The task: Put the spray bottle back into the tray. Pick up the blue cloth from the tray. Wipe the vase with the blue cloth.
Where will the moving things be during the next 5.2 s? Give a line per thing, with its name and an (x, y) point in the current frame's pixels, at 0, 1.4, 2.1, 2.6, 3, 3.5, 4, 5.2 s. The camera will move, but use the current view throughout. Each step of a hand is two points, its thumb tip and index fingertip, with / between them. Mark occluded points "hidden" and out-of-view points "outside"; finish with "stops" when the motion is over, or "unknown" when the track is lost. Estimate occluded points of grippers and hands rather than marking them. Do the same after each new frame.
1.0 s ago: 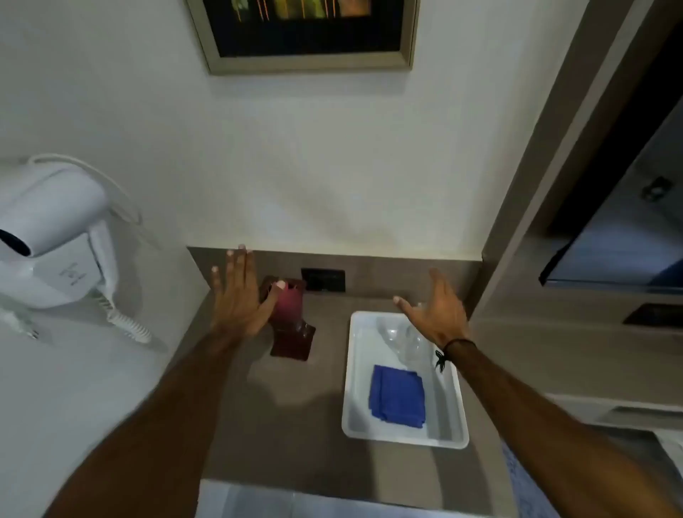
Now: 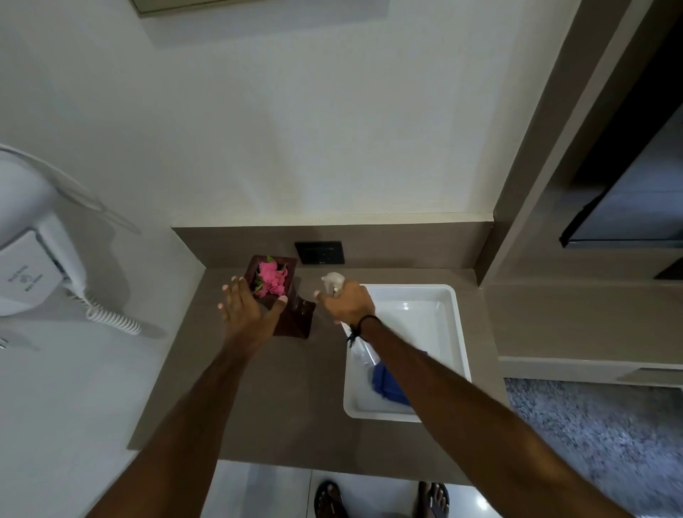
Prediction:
clear spray bottle: (348, 318) (412, 298) stops
blue cloth: (390, 383) (391, 380) (306, 276) (301, 285) (304, 285) (298, 314) (291, 292) (308, 295)
right hand: (315, 291)/(331, 301) (396, 380)/(410, 364) (290, 302)/(291, 296) (302, 305)/(299, 305) (310, 316)/(311, 291) (289, 339)/(293, 331) (299, 315)/(300, 312) (328, 298)/(324, 289)

